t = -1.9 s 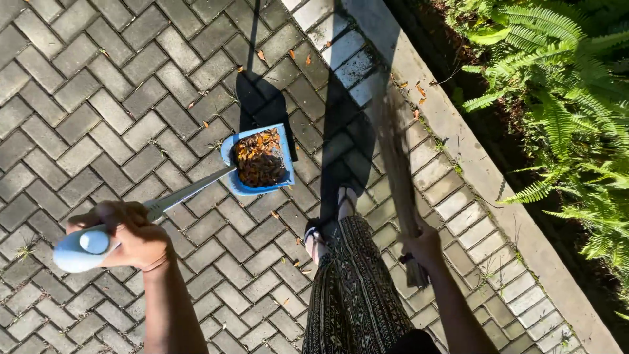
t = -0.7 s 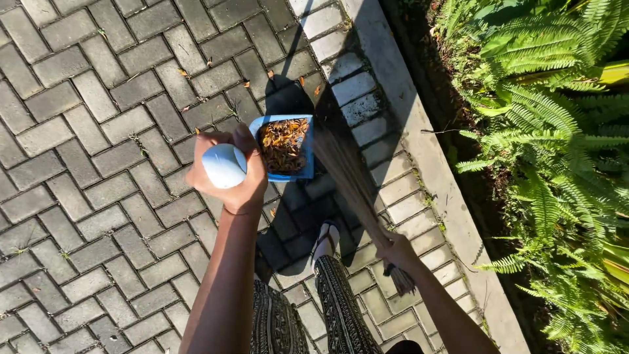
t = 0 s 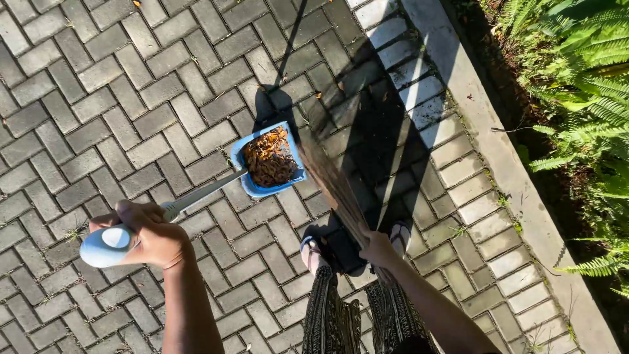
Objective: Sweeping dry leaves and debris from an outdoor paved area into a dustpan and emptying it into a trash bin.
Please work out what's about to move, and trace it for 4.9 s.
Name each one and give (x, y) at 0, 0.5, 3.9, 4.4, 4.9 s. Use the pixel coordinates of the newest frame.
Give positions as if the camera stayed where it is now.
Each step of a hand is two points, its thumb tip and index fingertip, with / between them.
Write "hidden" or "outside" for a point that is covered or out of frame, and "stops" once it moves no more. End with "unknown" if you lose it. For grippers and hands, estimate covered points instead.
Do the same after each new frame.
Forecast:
blue long-handled dustpan: (263, 163) (208, 129) hidden hidden (221, 281)
brown stick broom: (340, 197) (443, 159) (356, 246) (286, 303) (260, 309)
left hand: (126, 202)/(125, 211) (69, 141)/(82, 157) unknown
right hand: (361, 255)/(363, 226) (424, 193)/(447, 177) (340, 295)/(360, 269) outside/(303, 336) outside/(266, 332)

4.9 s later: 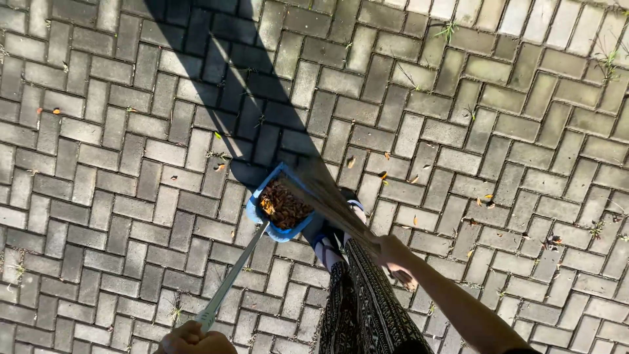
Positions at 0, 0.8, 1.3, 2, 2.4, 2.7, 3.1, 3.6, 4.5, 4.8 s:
blue long-handled dustpan: (279, 206) (293, 214) (330, 239) (308, 292) (268, 320) (253, 340) (244, 346) outside (105, 315) (144, 283)
brown stick broom: (344, 221) (371, 240) (394, 244) (377, 286) (354, 195) (331, 284) (304, 216) (275, 226) (231, 162) (216, 297)
left hand: (176, 332)/(188, 335) (181, 307)/(179, 315) outside outside outside outside outside outside outside outside
right hand: (376, 264)/(364, 232) (408, 297)/(402, 259) (408, 289)/(407, 264) (408, 326)/(397, 295) (373, 243)/(370, 213) (383, 297)/(359, 276) (331, 245)/(321, 219) (323, 256)/(304, 223) (251, 203)/(249, 171) (268, 323)/(247, 297)

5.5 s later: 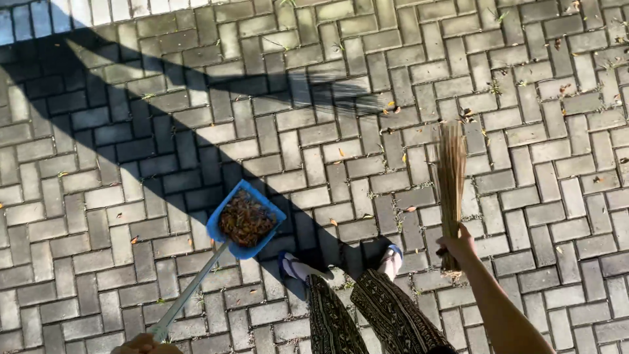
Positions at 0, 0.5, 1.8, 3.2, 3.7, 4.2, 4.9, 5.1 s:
blue long-handled dustpan: (242, 223) (334, 207) (322, 273) (357, 186) (405, 94) (403, 75) (399, 75) (401, 84)
brown stick broom: (451, 197) (399, 238) (370, 311) (385, 209) (538, 178) (467, 152) (444, 140) (452, 149)
left hand: (135, 328)/(139, 334) (236, 246)/(236, 259) (241, 306)/(243, 318) (260, 186)/(256, 201) (328, 98)/(328, 108) (344, 56)/(342, 62) (332, 58)/(330, 62) (318, 58)/(317, 63)
right hand: (438, 241)/(453, 221) (426, 285)/(422, 253) outside/(385, 327) (435, 258)/(424, 229) (508, 202)/(522, 197) (496, 205)/(491, 179) (465, 202)/(467, 173) (444, 181)/(444, 172)

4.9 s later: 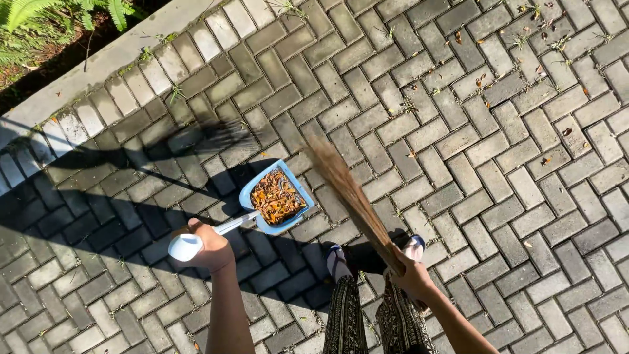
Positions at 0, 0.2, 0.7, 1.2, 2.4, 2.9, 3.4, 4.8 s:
blue long-handled dustpan: (272, 201) (280, 205) (365, 157) (425, 133) (433, 61) (528, 38) (622, 48) outside
brown stick broom: (360, 211) (377, 208) (481, 213) (406, 211) (424, 139) (621, 186) (560, 170) (536, 113)
left hand: (189, 231)/(191, 233) (170, 245)/(174, 246) (226, 190)/(231, 208) (328, 114)/(318, 120) (354, 53)/(360, 68) (436, 7)/(435, 23) outside outside
right hand: (394, 277)/(389, 242) (376, 248)/(376, 234) (461, 267)/(481, 248) (427, 260)/(427, 228) (444, 183)/(439, 161) (569, 207)/(581, 210) (571, 227)/(580, 209) (543, 171)/(549, 150)

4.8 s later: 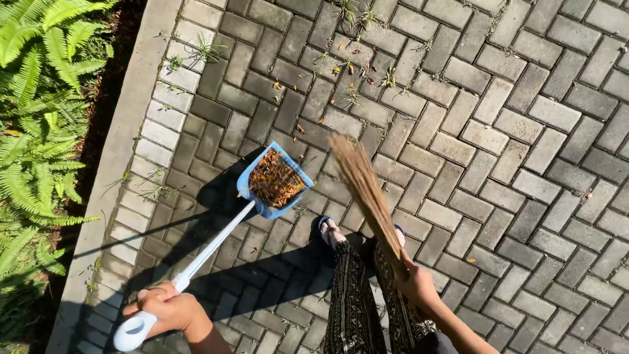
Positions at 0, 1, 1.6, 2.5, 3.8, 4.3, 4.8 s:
blue long-handled dustpan: (271, 184) (219, 229) (190, 242) (200, 279) (205, 127) (224, 73) (218, 75)
brown stick broom: (375, 211) (312, 205) (291, 184) (275, 245) (413, 121) (406, 93) (322, 138)
left hand: (142, 290)/(148, 301) (141, 313)/(140, 317) (148, 303)/(159, 309) outside (117, 224)/(119, 232) (133, 111)/(138, 122) (138, 107)/(138, 116)
right hand: (397, 279)/(398, 247) (339, 243)/(334, 223) (318, 215)/(309, 194) (318, 267)/(300, 238) (399, 155)/(404, 150) (408, 146)/(419, 116) (359, 177)/(352, 143)

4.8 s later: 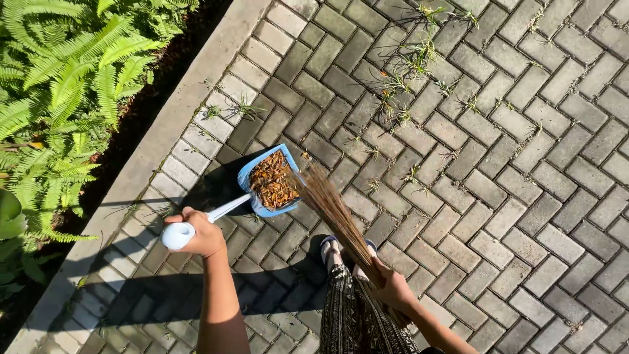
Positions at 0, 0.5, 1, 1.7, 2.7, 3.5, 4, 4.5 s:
blue long-handled dustpan: (268, 183) (255, 182) (251, 181) (361, 173) outside outside hidden hidden
brown stick broom: (346, 234) (338, 191) (343, 211) (502, 147) outside outside outside outside
left hand: (189, 209)/(187, 217) (189, 207)/(194, 223) (204, 208)/(209, 223) (208, 128)/(217, 150) outside unknown
right hand: (376, 286)/(375, 248) (349, 233)/(351, 213) (345, 261)/(354, 235) (481, 213)/(479, 194) outside outside outside outside

